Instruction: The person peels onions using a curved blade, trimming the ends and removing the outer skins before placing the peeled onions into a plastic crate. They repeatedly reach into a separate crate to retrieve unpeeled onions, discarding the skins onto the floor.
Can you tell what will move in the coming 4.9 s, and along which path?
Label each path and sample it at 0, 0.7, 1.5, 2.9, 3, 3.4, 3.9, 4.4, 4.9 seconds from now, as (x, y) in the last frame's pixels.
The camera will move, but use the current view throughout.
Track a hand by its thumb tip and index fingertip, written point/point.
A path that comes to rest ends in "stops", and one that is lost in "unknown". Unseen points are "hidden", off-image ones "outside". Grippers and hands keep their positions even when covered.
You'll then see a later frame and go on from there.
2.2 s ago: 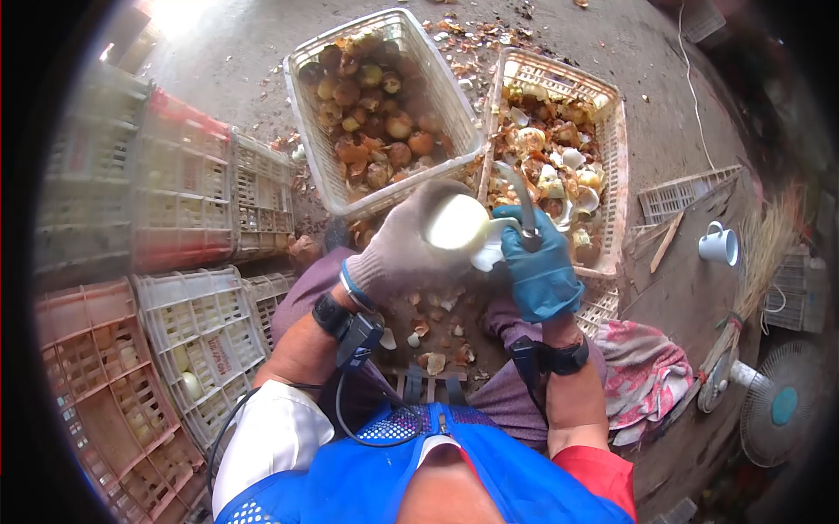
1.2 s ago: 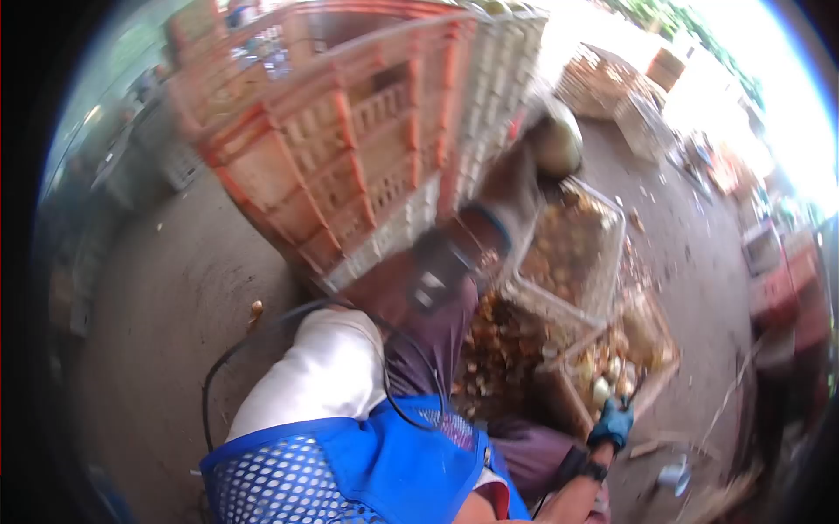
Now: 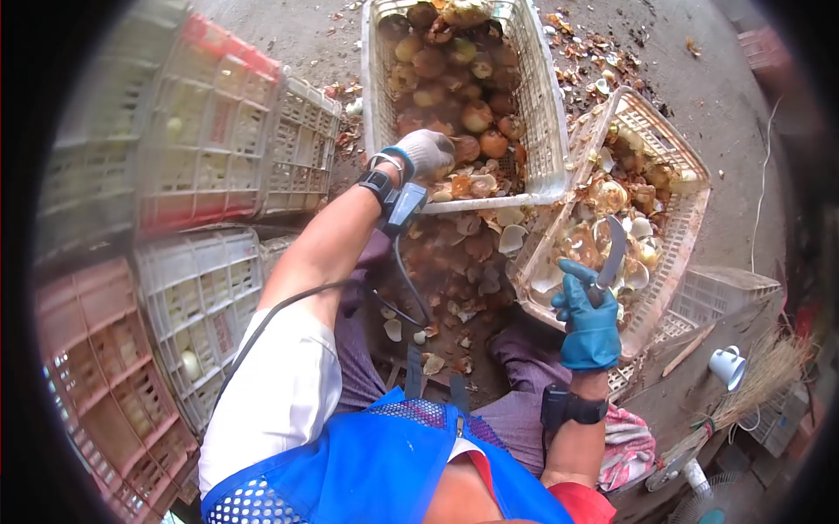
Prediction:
curved knife: (610, 266) (630, 274) (628, 282) (660, 323) (614, 309) (563, 292) (567, 304) (562, 304) (557, 313)
yellow onion: hidden hidden (513, 131) (575, 292) (555, 287) (517, 273) (534, 288) (525, 281) (510, 275)
left hand: (448, 159)/(450, 148) (474, 183)/(492, 184) (518, 131)/(520, 119) (580, 326)/(587, 259) (551, 311)/(570, 252) (502, 296)/(532, 234) (526, 310)/(547, 240) (529, 302)/(540, 249) (485, 266)/(525, 255)
right hand: (568, 275)/(567, 265) (587, 266)/(588, 259) (589, 285)/(592, 269) (623, 330)/(636, 305) (590, 320)/(602, 297) (557, 317)/(565, 292) (562, 323)/(569, 302) (565, 331)/(574, 309) (580, 342)/(584, 312)

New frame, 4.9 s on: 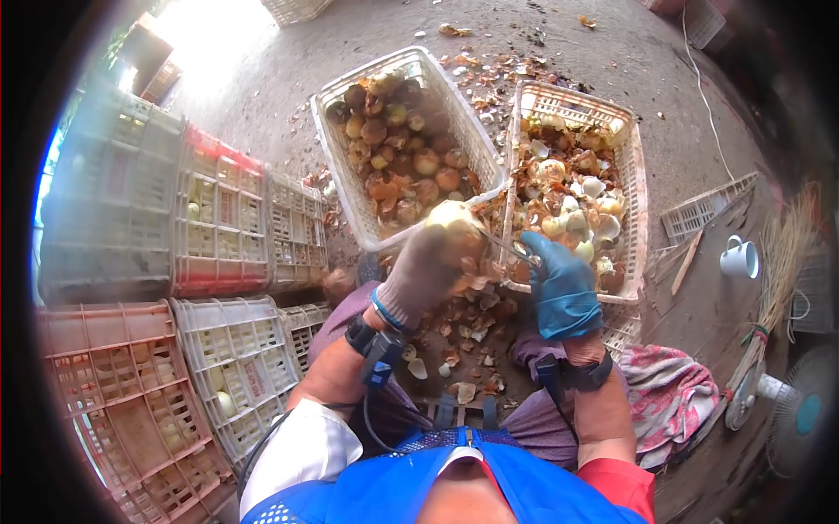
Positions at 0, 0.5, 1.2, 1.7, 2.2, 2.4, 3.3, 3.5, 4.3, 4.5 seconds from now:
curved knife: (509, 249) (512, 255) (510, 247) (512, 255) (578, 204) (530, 219) (504, 242) (495, 252) (512, 257) (502, 259)
yellow onion: (455, 232) (457, 245) (477, 262) (489, 245) (472, 241) (488, 251) (477, 239) (482, 244) (494, 263) (498, 269)
left hand: (426, 223)/(467, 219) (415, 219)/(472, 226) (476, 268)/(491, 257) (468, 231)/(497, 242) (473, 254)/(473, 214) (494, 279)/(478, 201) (467, 245)/(475, 214) (474, 257)/(473, 219) (480, 271)/(502, 240) (480, 281)/(498, 239)
right hand: (543, 267)/(529, 237) (543, 255)/(528, 230) (506, 267)/(511, 238) (506, 256)/(512, 236) (558, 221)/(582, 198) (507, 252)/(512, 226) (542, 256)/(526, 224) (539, 258)/(519, 230) (551, 254)/(537, 223) (546, 249)/(533, 220)

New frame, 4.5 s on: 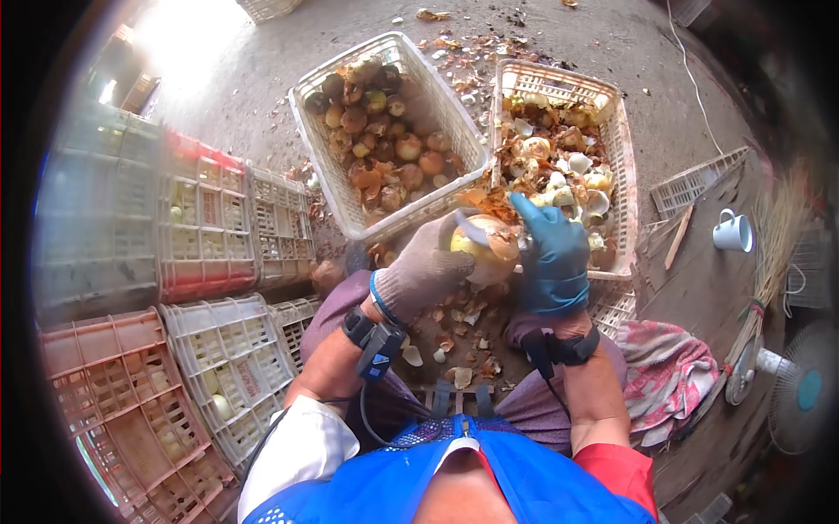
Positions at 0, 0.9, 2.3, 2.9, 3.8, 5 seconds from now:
curved knife: (488, 238) (488, 223) (489, 211) (500, 202) (487, 205) (516, 192)
yellow onion: (484, 249) (427, 201) (432, 191) (435, 197) (428, 184) (461, 223)
left hand: (466, 262)/(483, 218) (444, 225)/(414, 173) (463, 214)/(421, 169) (457, 206)/(426, 161) (465, 207)/(401, 163) (476, 248)/(453, 197)
right hand: (533, 226)/(517, 197) (469, 261)/(469, 245) (518, 231)/(512, 196) (491, 228)/(493, 218) (478, 228)/(480, 210) (488, 212)/(497, 178)

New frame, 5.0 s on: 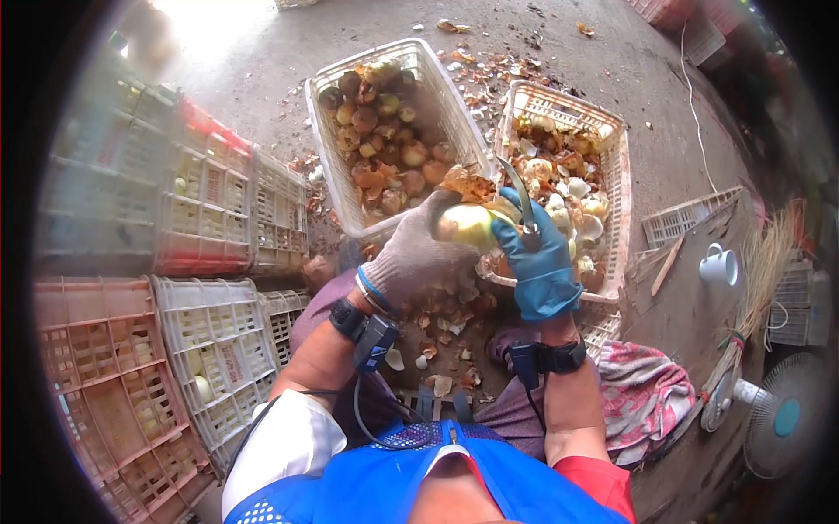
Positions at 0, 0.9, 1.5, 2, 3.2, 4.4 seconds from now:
curved knife: (524, 207) (485, 224) (505, 215) (500, 223) (529, 208) (510, 233)
yellow onion: (468, 231) (448, 202) (449, 201) (456, 202) (462, 212) (460, 202)
left hand: (482, 255)/(462, 206) (413, 192)/(456, 185) (440, 196)/(450, 179) (450, 198)/(454, 177) (473, 227)/(453, 195) (460, 206)/(455, 187)
right hand: (497, 222)/(507, 192) (496, 239)/(495, 211) (500, 236)/(504, 218) (504, 237)/(509, 219) (500, 233)/(505, 214) (523, 247)/(523, 209)

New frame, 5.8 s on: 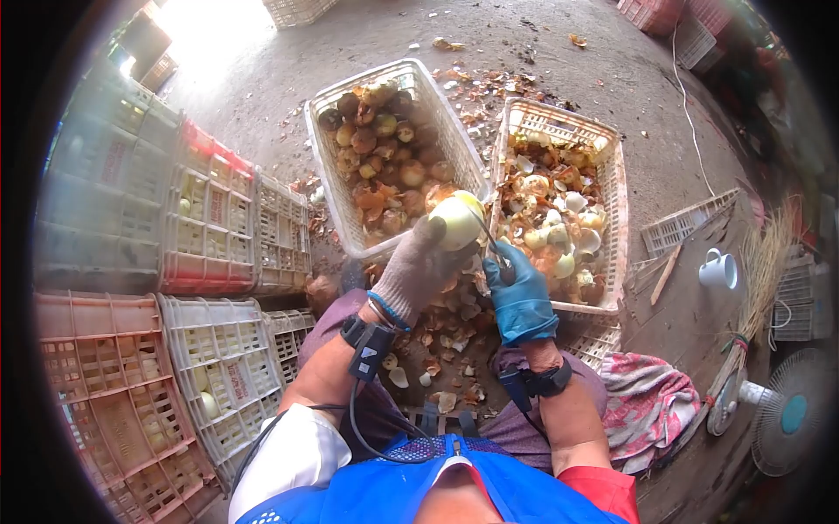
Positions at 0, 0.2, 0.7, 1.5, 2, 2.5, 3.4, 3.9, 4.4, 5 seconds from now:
curved knife: (492, 244) (493, 247) (497, 250) (507, 242) (525, 236) (527, 233) (511, 238) (522, 237) (552, 236) (513, 243)
yellow onion: (456, 221) (456, 220) (452, 217) (468, 223) (468, 227) (487, 256) (480, 254) (480, 259) (477, 269) (475, 268)
left hand: (435, 222)/(457, 208) (435, 223)/(460, 207) (433, 221)/(452, 202) (459, 237)/(462, 202) (459, 235)/(461, 216) (483, 259)/(482, 241) (481, 255)/(482, 237) (492, 264)/(477, 227) (494, 276)/(471, 230) (478, 264)/(482, 228)
right hand: (486, 263)/(496, 244) (495, 263)/(505, 236) (508, 273)/(509, 234) (503, 259)/(507, 240) (499, 254)/(504, 238) (511, 250)/(519, 240) (493, 262)/(501, 243) (506, 265)/(506, 243) (535, 247)/(545, 236) (491, 275)/(494, 255)

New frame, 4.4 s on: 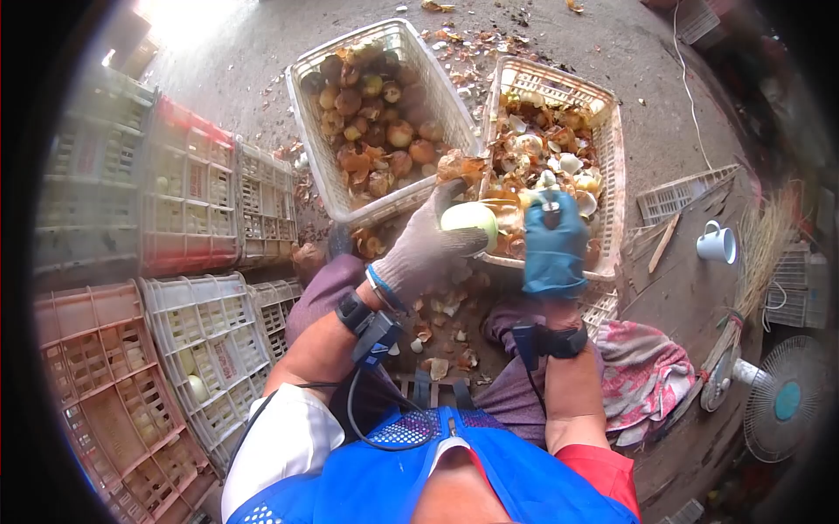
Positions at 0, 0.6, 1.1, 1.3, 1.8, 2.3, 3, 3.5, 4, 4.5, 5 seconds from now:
curved knife: (548, 194) (506, 200) (497, 205) (503, 203) (486, 205) (503, 195) (566, 177) (486, 221) (480, 228) (473, 229) (471, 229)
yellow onion: (468, 228) (465, 226) (462, 230) (463, 231) (460, 231) (465, 227) (453, 201) (436, 204) (429, 206) (423, 213) (421, 218)
left hand: (486, 235)/(461, 187) (469, 222)/(472, 185) (477, 235)/(473, 185) (480, 235)/(473, 182) (474, 230)/(464, 204) (484, 239)/(461, 190) (461, 211)/(455, 171) (457, 234)/(436, 174) (450, 236)/(432, 176) (441, 237)/(426, 189) (443, 236)/(428, 202)
right hand: (530, 206)/(541, 194) (483, 234)/(486, 213) (490, 234)/(491, 208) (491, 235)/(488, 218) (483, 235)/(482, 216) (494, 222)/(498, 210) (553, 197)/(567, 181) (502, 237)/(493, 214) (499, 243)/(488, 219) (509, 242)/(489, 215) (510, 233)/(491, 207)

